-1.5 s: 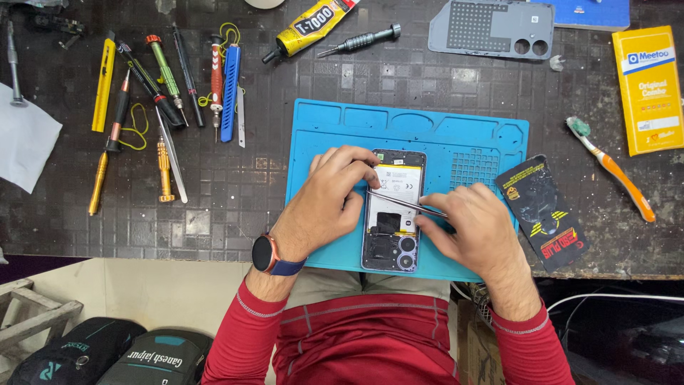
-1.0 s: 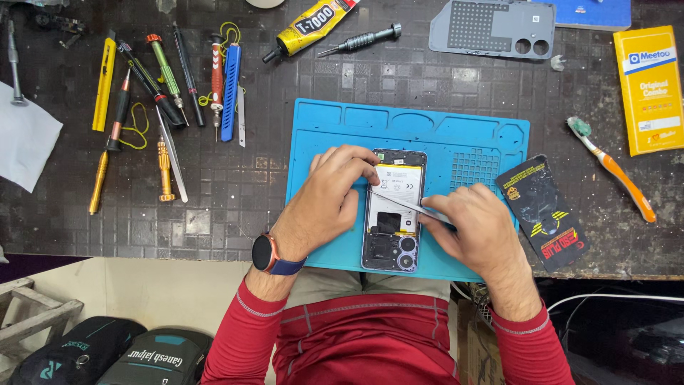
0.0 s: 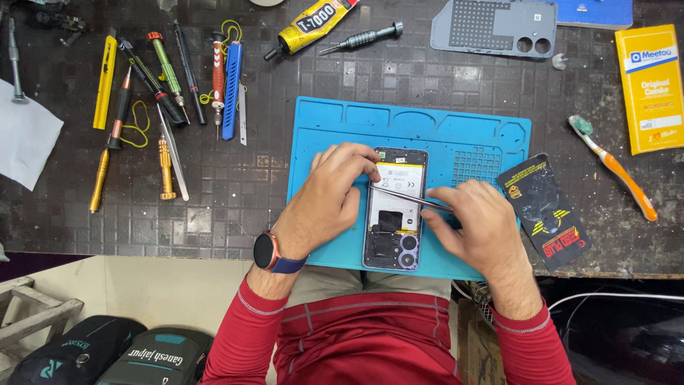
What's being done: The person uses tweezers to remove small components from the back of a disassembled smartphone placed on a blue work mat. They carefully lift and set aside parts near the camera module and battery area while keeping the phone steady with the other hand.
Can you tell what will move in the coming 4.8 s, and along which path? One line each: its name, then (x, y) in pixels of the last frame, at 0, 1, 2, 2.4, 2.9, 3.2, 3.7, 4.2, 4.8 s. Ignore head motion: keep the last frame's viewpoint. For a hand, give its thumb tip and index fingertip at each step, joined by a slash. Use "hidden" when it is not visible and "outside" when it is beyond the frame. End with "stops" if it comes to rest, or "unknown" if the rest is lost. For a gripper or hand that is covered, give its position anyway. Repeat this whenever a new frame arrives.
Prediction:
metal tweezers: (420, 201) (428, 201) (428, 216) (428, 214) (488, 194) (499, 183) (484, 184) (480, 185) (477, 183)
left hand: (346, 190)/(369, 178) (372, 191)/(375, 169) (369, 219)/(367, 215) (370, 214)/(366, 211) (319, 191)/(299, 196) (305, 186)/(292, 195) (334, 184)/(329, 174) (337, 185)/(326, 181) (331, 183)/(331, 175)
right hand: (426, 212)/(436, 196) (433, 208)/(446, 201) (446, 212)/(447, 211) (449, 209)/(448, 210) (507, 188)/(503, 191) (508, 185)/(502, 191) (486, 186)/(487, 189) (483, 187)/(485, 187) (481, 188)/(485, 185)

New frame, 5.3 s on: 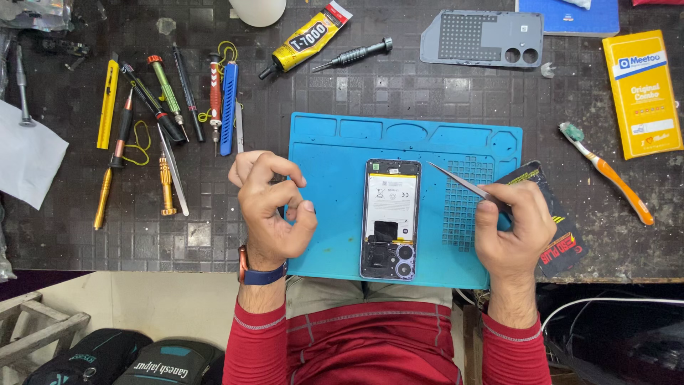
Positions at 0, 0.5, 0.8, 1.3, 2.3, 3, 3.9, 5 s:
metal tweezers: (473, 189) (480, 181) (488, 182) (513, 194) (505, 247) (462, 283) (470, 288) (457, 284)
left hand: (312, 207)/(285, 221) (308, 186)/(294, 204) (355, 206)/(337, 178) (408, 250)/(371, 192) (414, 239)/(425, 192) stops
right hand: (478, 193)/(488, 190) (487, 189)/(498, 187) (490, 189)/(509, 193) (502, 184)/(504, 179) (494, 248)/(512, 232) (447, 273)/(453, 254) (451, 270)/(478, 276) (442, 260)/(457, 270)

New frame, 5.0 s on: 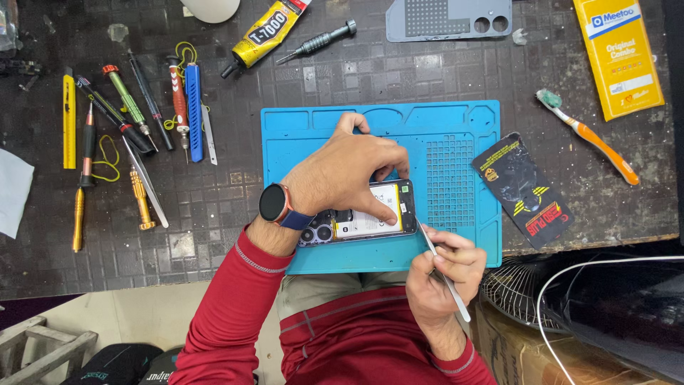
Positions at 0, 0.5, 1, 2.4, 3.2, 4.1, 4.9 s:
metal tweezers: (444, 271) (456, 260) (467, 250) (461, 220) stops
left hand: (394, 226)/(400, 183) (394, 222)/(398, 183) (396, 225)/(400, 181) (408, 238)/(420, 197) stops
right hand: (426, 247)/(442, 256) (439, 245)/(457, 250) (453, 246)/(464, 244) (472, 223)/(468, 213) (457, 228)/(462, 213) (454, 228)/(462, 218) (454, 233)/(460, 214)

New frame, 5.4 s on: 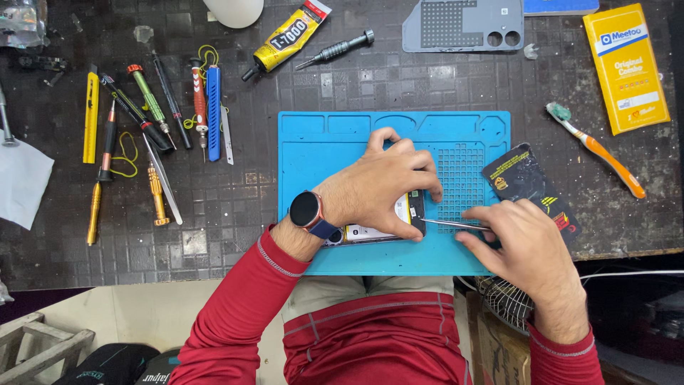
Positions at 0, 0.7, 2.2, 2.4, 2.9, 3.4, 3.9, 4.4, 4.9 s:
metal tweezers: (470, 227) (469, 224) (470, 223) (465, 221) (463, 223) (472, 227) (472, 220) (467, 226) (582, 256)
left hand: (416, 243)/(431, 203) (417, 242)/(432, 202) (417, 244)/(430, 203) (417, 246)/(430, 202) (414, 248)/(427, 206) (415, 248)/(428, 206) (429, 218)/(427, 213) (419, 213)/(410, 213) (308, 110)/(297, 115)
right hand: (462, 239)/(470, 219) (465, 233)/(476, 221) (460, 231)/(471, 220) (466, 230)/(474, 218) (461, 232)/(469, 222) (464, 237)/(472, 216) (470, 226)/(480, 215) (465, 224)/(474, 217) (575, 254)/(587, 265)

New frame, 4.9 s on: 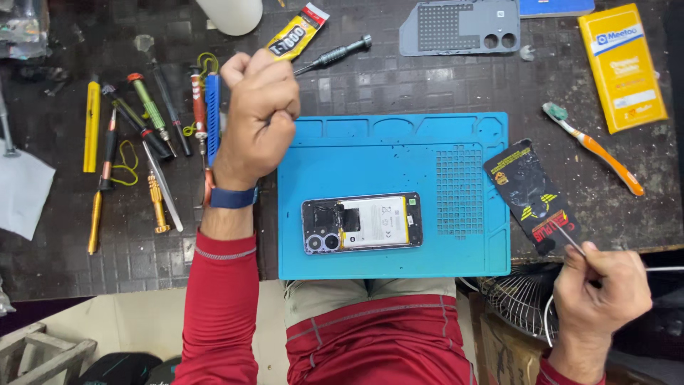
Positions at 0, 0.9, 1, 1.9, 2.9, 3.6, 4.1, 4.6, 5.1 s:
opened smartphone: (362, 222) (362, 222) (362, 222) (362, 222) (362, 222) (358, 226) (352, 226) (366, 197) (363, 200)
metal tweezers: (577, 248) (526, 222) (521, 225) (555, 202) (577, 209) (560, 215) (564, 217) (523, 218) (505, 247)
left hand: (296, 113)/(285, 118) (360, 152)/(348, 155) (352, 153)/(337, 156) (352, 126)/(335, 138) (330, 89)/(333, 81) (397, 261)/(408, 187) (393, 238)/(388, 189) (400, 158)/(356, 126) (380, 155)/(336, 143)
right hand: (570, 246)/(583, 257) (517, 232)/(528, 222) (517, 236)/(524, 228) (562, 227)/(555, 229) (554, 228)/(554, 212) (540, 232)/(541, 218) (543, 235)/(540, 220) (510, 232)/(513, 223) (476, 228)/(507, 233)

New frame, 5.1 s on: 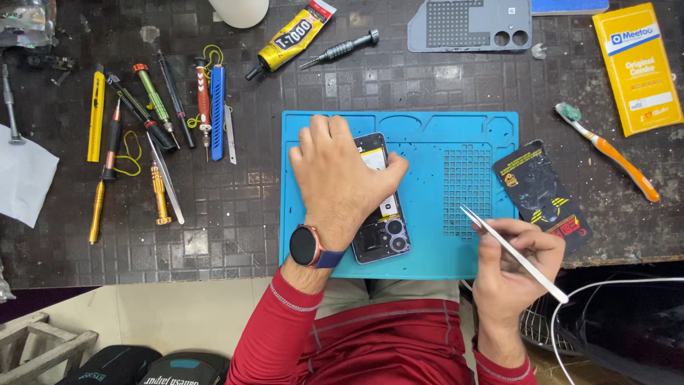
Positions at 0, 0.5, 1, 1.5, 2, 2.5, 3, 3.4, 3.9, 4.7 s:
metal tweezers: (515, 255) (458, 295) (454, 292) (444, 296) (432, 293) (451, 286) (477, 288) (482, 267) (466, 239) (429, 241)
left hand: (391, 155)/(346, 140) (396, 159)/(363, 115) (409, 142)/(394, 105) (400, 134)/(372, 91) (411, 149)/(386, 101) (411, 150)/(387, 103) (434, 262)/(424, 245) (430, 260)/(418, 247) (438, 234)/(425, 225) (413, 135)/(398, 136)
right hand: (486, 233)/(517, 241) (429, 271)/(454, 274) (426, 270)/(450, 274) (419, 268)/(439, 277) (413, 265)/(430, 278) (424, 265)/(442, 271) (434, 268)/(449, 266) (460, 264)/(472, 255) (457, 253)/(443, 240) (438, 245)/(437, 232)

